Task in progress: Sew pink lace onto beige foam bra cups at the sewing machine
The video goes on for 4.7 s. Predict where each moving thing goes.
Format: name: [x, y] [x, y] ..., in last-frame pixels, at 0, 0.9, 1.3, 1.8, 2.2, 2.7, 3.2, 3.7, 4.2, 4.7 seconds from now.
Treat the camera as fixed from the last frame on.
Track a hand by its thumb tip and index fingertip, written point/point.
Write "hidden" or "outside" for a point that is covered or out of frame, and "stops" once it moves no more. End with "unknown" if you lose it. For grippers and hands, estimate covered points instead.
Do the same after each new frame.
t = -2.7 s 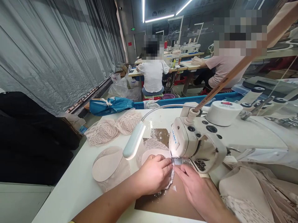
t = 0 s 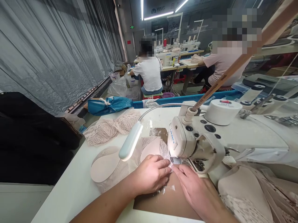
beige foam bra cup with pink lace: [154, 152] [143, 148] [141, 143] stops
beige foam bra cup with pink lace: [108, 167] [108, 167] [100, 179] [165, 198] [163, 199] [164, 196] [166, 195] [166, 192] [164, 191] [163, 189]
left hand: [169, 178]/[173, 171] [152, 158]/[152, 147] [95, 172]/[94, 167] [157, 190]/[165, 177] [170, 190]/[160, 176] [162, 173]/[162, 170] [169, 180]/[172, 175] [172, 185]/[172, 164] [172, 185]/[171, 162] [169, 183]/[171, 161]

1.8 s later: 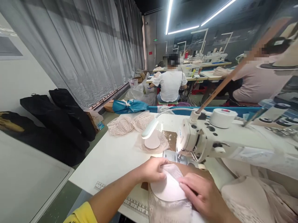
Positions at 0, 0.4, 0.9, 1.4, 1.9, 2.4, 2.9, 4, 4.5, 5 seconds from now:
beige foam bra cup with pink lace: [169, 190] [167, 189] [168, 188] [170, 188] [170, 186] [169, 185] [168, 183] [162, 174] stops
left hand: [163, 177]/[172, 169] [175, 177]/[167, 167] [169, 166]/[169, 165] [175, 171]/[177, 169] [177, 177]/[179, 161] [176, 177]/[178, 160] [174, 175]/[178, 159] [171, 169]/[175, 164] [172, 177]/[181, 170] [171, 176]/[181, 168]
right hand: [184, 183]/[179, 184] [181, 182]/[182, 191] [181, 178]/[181, 182] [185, 176]/[183, 179] [183, 174]/[180, 165] [183, 175]/[180, 164] [186, 172]/[182, 168] [189, 177]/[178, 167] [189, 170]/[181, 165] [188, 177]/[179, 168]

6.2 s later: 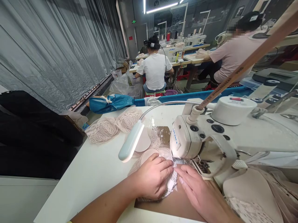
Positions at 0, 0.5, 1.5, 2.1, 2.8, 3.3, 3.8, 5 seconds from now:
beige foam bra cup with pink lace: [155, 173] [155, 170] [156, 166] [156, 163] [156, 160] [156, 159] [157, 158] [154, 151]
left hand: [167, 182]/[176, 169] [168, 180]/[176, 168] [169, 174]/[172, 162] [170, 177]/[176, 168] [173, 180]/[174, 161] [173, 180]/[174, 162] [172, 180]/[176, 168] [169, 168]/[170, 160]
right hand: [183, 178]/[175, 168] [186, 174]/[176, 164] [184, 174]/[175, 164] [188, 178]/[174, 169] [189, 181]/[175, 173] [188, 188]/[173, 182] [190, 188]/[176, 187] [188, 175]/[176, 166]

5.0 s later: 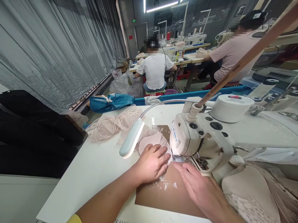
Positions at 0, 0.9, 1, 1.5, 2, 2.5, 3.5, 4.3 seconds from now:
beige foam bra cup with pink lace: [154, 149] [151, 159] [151, 159] [152, 159] [152, 162] [152, 158] [151, 149] [156, 169]
left hand: [168, 166]/[170, 158] [166, 177]/[164, 178] [168, 188]/[166, 179] [169, 173]/[161, 179] [172, 182]/[175, 170] [172, 176]/[174, 170] [164, 165]/[170, 156] [163, 183]/[168, 186]
right hand: [188, 173]/[176, 164] [182, 173]/[172, 171] [180, 173]/[174, 178] [177, 175]/[177, 183] [185, 185]/[182, 192] [187, 181]/[176, 177] [189, 174]/[177, 163] unknown

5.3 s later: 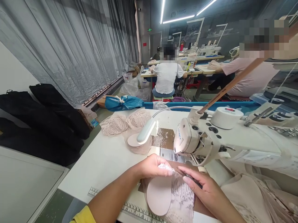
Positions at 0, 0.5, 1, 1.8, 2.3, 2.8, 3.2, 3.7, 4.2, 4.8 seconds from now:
beige foam bra cup with pink lace: [167, 193] [169, 199] [169, 202] [167, 196] [168, 196] [169, 195] [169, 195] [169, 196] [168, 197] [168, 198]
small metal thread snips: [188, 177] [185, 180] [182, 181] [184, 181] [185, 180] [186, 179] [186, 179] [186, 179] [185, 179] [185, 181]
left hand: [173, 175]/[171, 174] [179, 184]/[164, 181] [178, 187]/[164, 183] [159, 176]/[159, 172] [159, 175]/[163, 167] [155, 174]/[161, 165] [158, 175]/[161, 167] [170, 179]/[170, 170] [178, 183]/[178, 179] [179, 184]/[176, 183]
right hand: [184, 177]/[177, 168] [180, 178]/[175, 178] [178, 179]/[174, 181] [178, 180]/[179, 188] [179, 178]/[181, 182] [179, 177]/[178, 179] [179, 178]/[177, 181] [179, 177]/[175, 178] [180, 177]/[175, 176] [180, 181]/[175, 180]

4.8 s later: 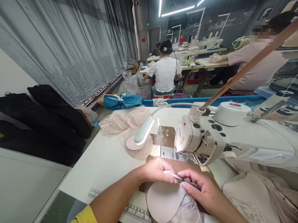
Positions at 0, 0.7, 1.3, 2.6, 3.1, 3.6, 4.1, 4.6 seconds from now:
beige foam bra cup with pink lace: [169, 199] [170, 200] [172, 200] [172, 203] [173, 203] [174, 205] [175, 205] [180, 203]
left hand: [180, 185]/[177, 183] [176, 181]/[175, 180] [176, 184]/[174, 180] [179, 189]/[166, 183] [173, 183]/[169, 182] [178, 189]/[163, 184] [178, 188]/[169, 186] [170, 182]/[172, 181]
right hand: [181, 181]/[177, 179] [181, 181]/[176, 179] [179, 178]/[175, 179] [176, 178]/[173, 181] [178, 179]/[173, 175] [177, 183]/[171, 182] [178, 175]/[174, 175] [182, 180]/[186, 187]

